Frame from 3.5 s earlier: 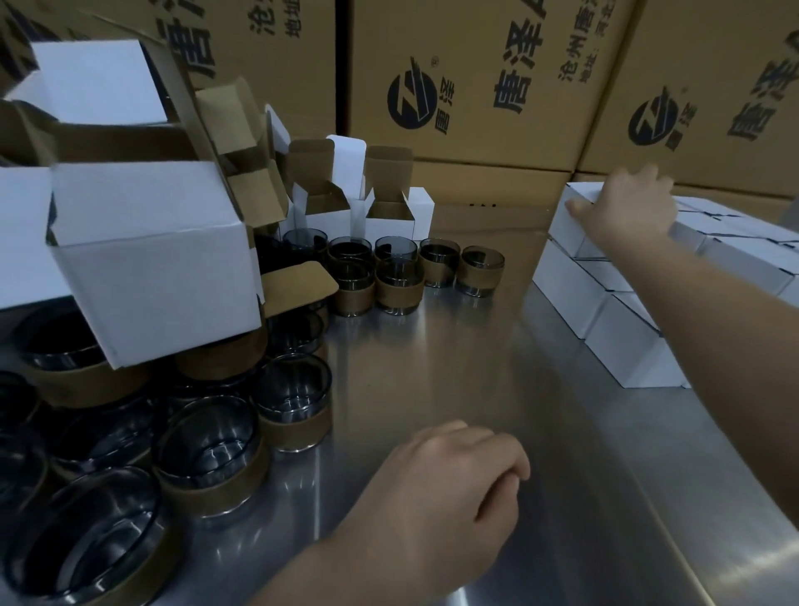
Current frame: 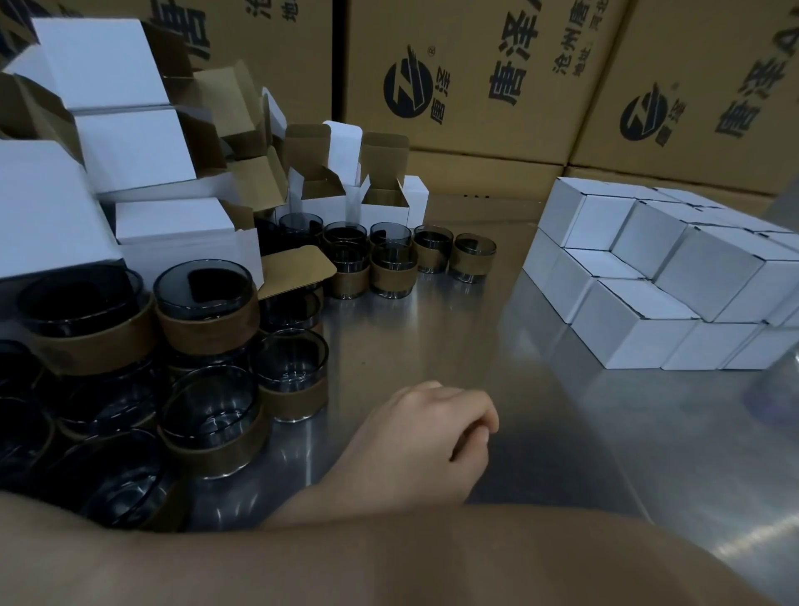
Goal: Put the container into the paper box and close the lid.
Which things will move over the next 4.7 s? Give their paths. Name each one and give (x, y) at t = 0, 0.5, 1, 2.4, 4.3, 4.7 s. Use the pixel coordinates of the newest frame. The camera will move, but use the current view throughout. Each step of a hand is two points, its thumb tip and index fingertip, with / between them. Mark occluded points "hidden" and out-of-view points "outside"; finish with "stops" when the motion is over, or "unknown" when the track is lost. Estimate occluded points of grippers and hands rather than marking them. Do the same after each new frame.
white paper box: hidden hidden (460, 270) (413, 333) hidden hidden

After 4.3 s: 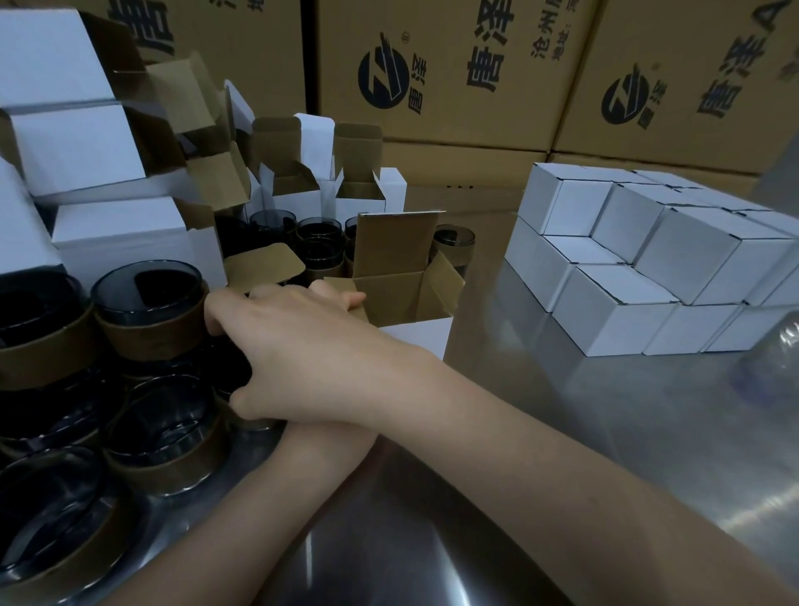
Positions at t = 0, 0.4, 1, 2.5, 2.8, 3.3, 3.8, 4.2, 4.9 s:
white paper box: hidden hidden (393, 336) (407, 356) (405, 355) (392, 354) (384, 346) stops
glass cup with brown sleeve: hidden hidden (408, 259) (415, 309) (403, 318) (386, 328) (386, 328) (386, 328) hidden

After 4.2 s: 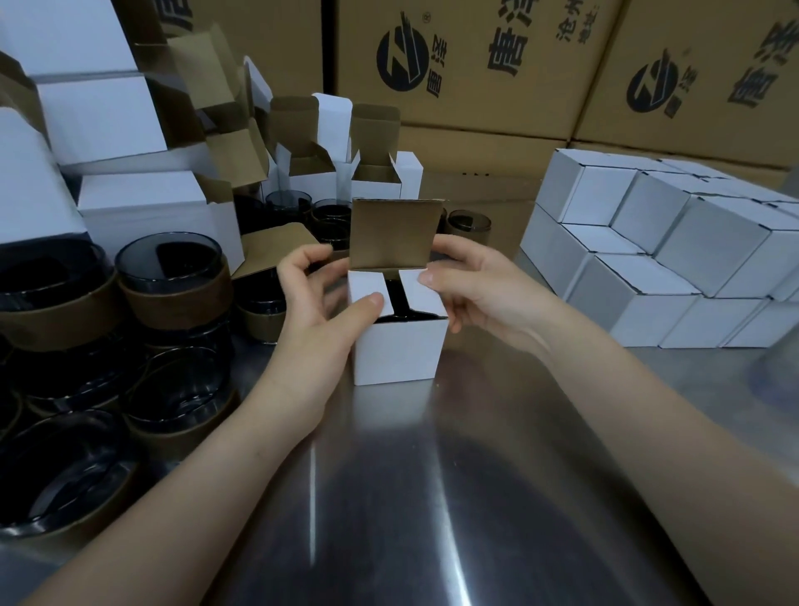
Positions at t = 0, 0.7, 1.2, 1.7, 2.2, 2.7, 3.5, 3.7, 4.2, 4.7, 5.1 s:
white paper box: (397, 327) (400, 332) (398, 332) (396, 333) (399, 334) (400, 333) (398, 333) (399, 334) (427, 284) (617, 194) (605, 204)
left hand: (382, 295)/(336, 246) (384, 292)/(394, 278) (386, 286)/(394, 277) (408, 319)/(396, 277) (410, 303)/(398, 279) (387, 291)/(395, 275) (385, 311)/(399, 276) (388, 310)/(400, 278) (376, 289)/(376, 261) (428, 361)/(449, 368) (425, 362)/(447, 370)
right hand: (417, 280)/(404, 249) (422, 280)/(389, 270) (417, 301)/(387, 271) (411, 314)/(391, 268) (416, 305)/(391, 266) (417, 282)/(392, 262) (410, 308)/(385, 274) (408, 312)/(384, 283) (417, 293)/(434, 234) (604, 168)/(658, 154) (596, 187)/(653, 169)

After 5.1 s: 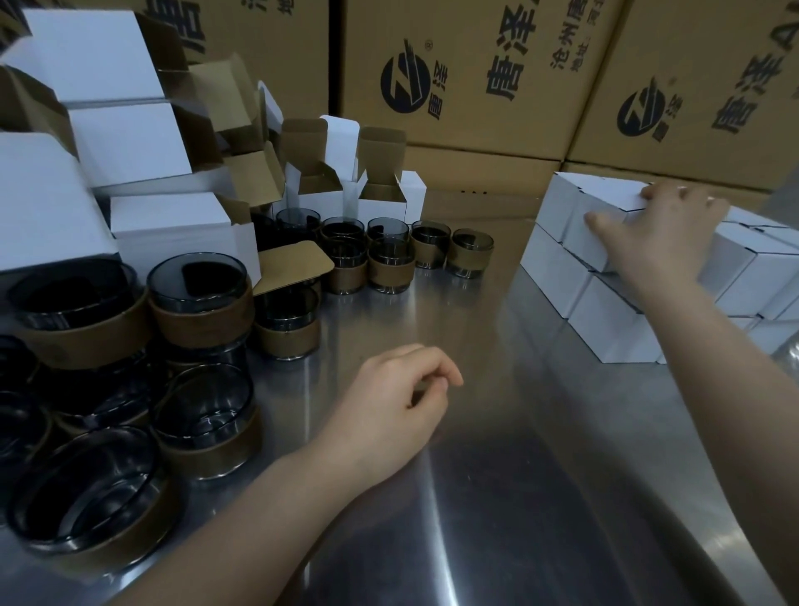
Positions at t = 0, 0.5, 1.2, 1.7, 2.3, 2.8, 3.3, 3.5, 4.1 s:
white paper box: (182, 235) (182, 235) (182, 235) (180, 232) (270, 236) (333, 225) (397, 217) (424, 237) (423, 317)
left hand: (439, 379)/(460, 387) (440, 379)/(461, 385) (437, 379)/(457, 386) (427, 385)/(430, 377) (430, 371)/(452, 374) (419, 360)/(441, 366) (390, 344)/(395, 322) (394, 338)/(355, 288) (440, 352)/(414, 247)
right hand: (596, 211)/(648, 195) (595, 218)/(649, 219) (342, 259)/(331, 196) (258, 231)/(236, 215) (338, 203)/(310, 195) (394, 192)/(367, 193) (464, 197)/(448, 203) (490, 225)/(475, 232) (474, 290)/(450, 290)

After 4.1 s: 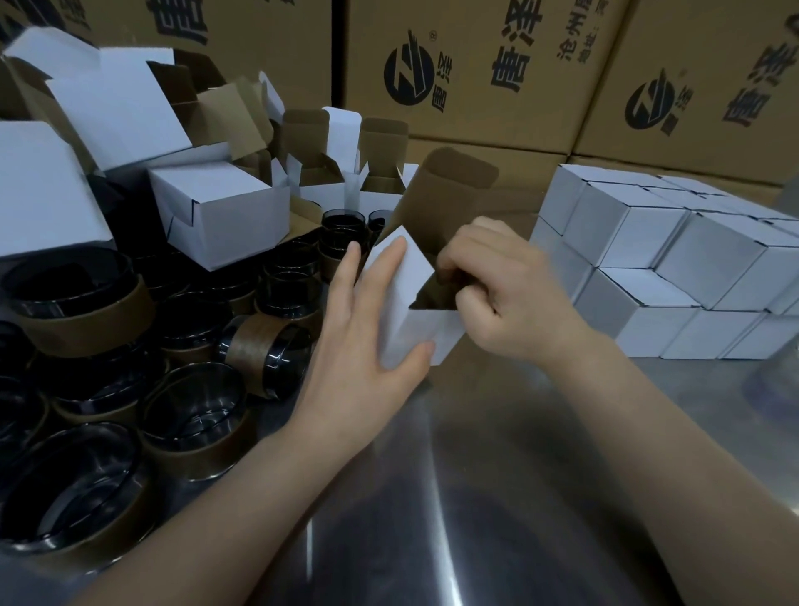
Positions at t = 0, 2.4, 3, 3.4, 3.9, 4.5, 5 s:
white paper box: (418, 306) hidden (426, 336) stops
glass cup with brown sleeve: (263, 355) (248, 349) (337, 259) (459, 227) (453, 250) (434, 291) (425, 302)
right hand: (471, 280)/(448, 280) (257, 365)/(260, 316) (347, 246)/(340, 203) (496, 203)/(448, 179) (475, 242)/(451, 186) (423, 307)/(429, 249) (416, 314)/(434, 279)

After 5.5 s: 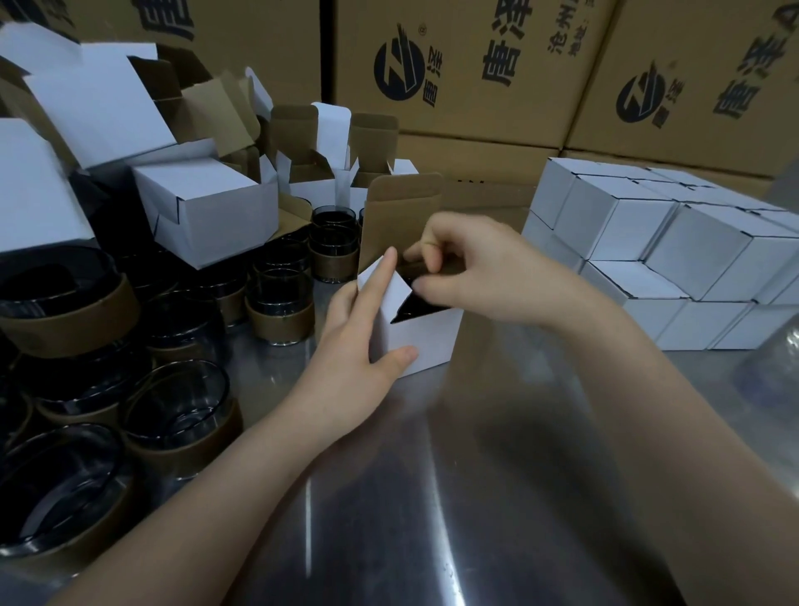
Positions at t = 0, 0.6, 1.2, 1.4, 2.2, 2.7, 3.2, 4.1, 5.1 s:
white paper box: (415, 325) (410, 329) (395, 333) stops
left hand: (416, 342)/(398, 243) (385, 294)/(400, 257) (369, 303)/(392, 268) (367, 300)/(390, 285) (421, 344)/(395, 290) (422, 314)/(392, 285) (409, 310)/(390, 284) (391, 304)/(393, 287) (399, 320)/(399, 262)
right hand: (415, 287)/(433, 270) (420, 288)/(418, 238) (441, 273)/(405, 273) (419, 275)/(402, 277) (418, 333)/(397, 275) (419, 309)/(399, 271) (417, 313)/(396, 273) (421, 299)/(400, 281) (411, 316)/(398, 287)

